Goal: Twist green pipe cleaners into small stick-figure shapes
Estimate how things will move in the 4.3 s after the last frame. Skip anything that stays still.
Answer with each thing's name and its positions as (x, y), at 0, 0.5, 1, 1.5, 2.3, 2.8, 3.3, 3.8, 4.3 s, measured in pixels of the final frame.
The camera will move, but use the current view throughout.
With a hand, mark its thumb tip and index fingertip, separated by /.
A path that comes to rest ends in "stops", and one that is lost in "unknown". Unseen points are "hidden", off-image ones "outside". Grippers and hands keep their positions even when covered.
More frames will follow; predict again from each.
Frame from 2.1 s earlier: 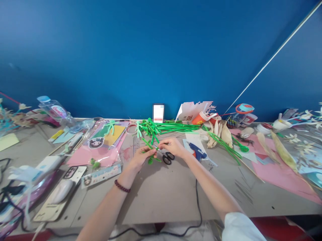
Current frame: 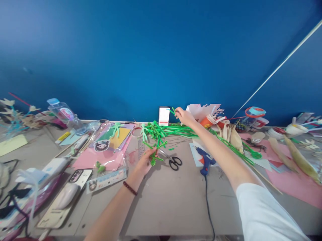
long green pipe cleaner: (194, 125) (184, 111) (207, 114) (206, 128) (197, 130) (196, 129) (197, 129) (197, 130) hidden
right hand: (177, 113)/(174, 112) (184, 98)/(183, 94) (180, 118)/(179, 116) (184, 136)/(184, 134) (172, 125)/(173, 124) (175, 120)/(176, 121) (176, 124)/(176, 123) (176, 122)/(176, 122) (180, 115)/(179, 116)

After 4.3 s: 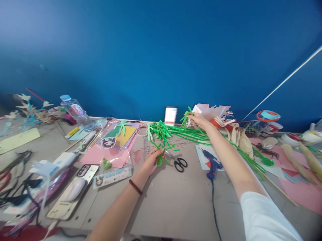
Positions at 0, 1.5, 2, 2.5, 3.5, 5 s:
green pipe cleaner stick figure: (162, 151) (161, 151) (161, 152) (161, 152) (168, 150) (170, 154)
long green pipe cleaner: hidden hidden hidden (202, 120) (205, 172) (197, 192)
left hand: (164, 150)/(163, 153) (163, 149)/(162, 153) (164, 149)/(163, 152) (164, 150)/(163, 153) (168, 153)/(167, 150) (169, 158)/(170, 152)

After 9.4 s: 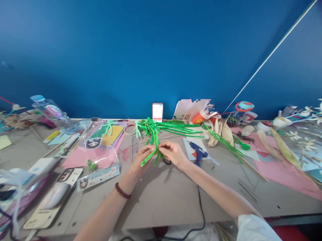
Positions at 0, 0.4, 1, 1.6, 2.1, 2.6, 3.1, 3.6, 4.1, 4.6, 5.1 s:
left hand: (155, 149)/(155, 149) (155, 149)/(155, 150) (156, 150)/(155, 151) (155, 150)/(154, 149) (156, 152)/(154, 148) (157, 152)/(154, 149) (157, 152)/(155, 148) (160, 154)/(157, 147) (157, 150)/(156, 148) (156, 150)/(155, 148) (161, 146)/(158, 145)

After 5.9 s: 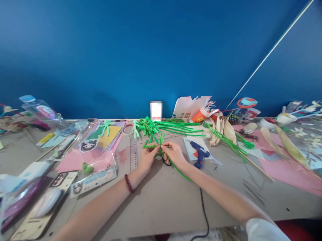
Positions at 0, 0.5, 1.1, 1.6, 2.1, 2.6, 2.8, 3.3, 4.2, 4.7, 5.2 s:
long green pipe cleaner: (179, 171) (179, 173) (179, 174) (180, 174) (180, 174) (180, 175) (180, 175) (181, 176) (188, 173) (195, 176) (191, 169)

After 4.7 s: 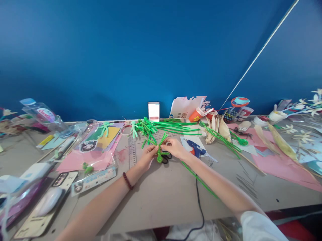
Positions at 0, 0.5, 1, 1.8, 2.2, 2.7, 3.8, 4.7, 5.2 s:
long green pipe cleaner: (191, 172) (187, 166) hidden hidden hidden hidden (190, 155) (195, 150) (193, 149)
left hand: (159, 147)/(160, 150) (159, 146)/(158, 145) (159, 146)/(159, 145) (159, 149)/(159, 150) (158, 148)/(158, 150) (155, 146)/(154, 145) (163, 151)/(162, 152) (160, 147)/(158, 147) (162, 149)/(161, 151)

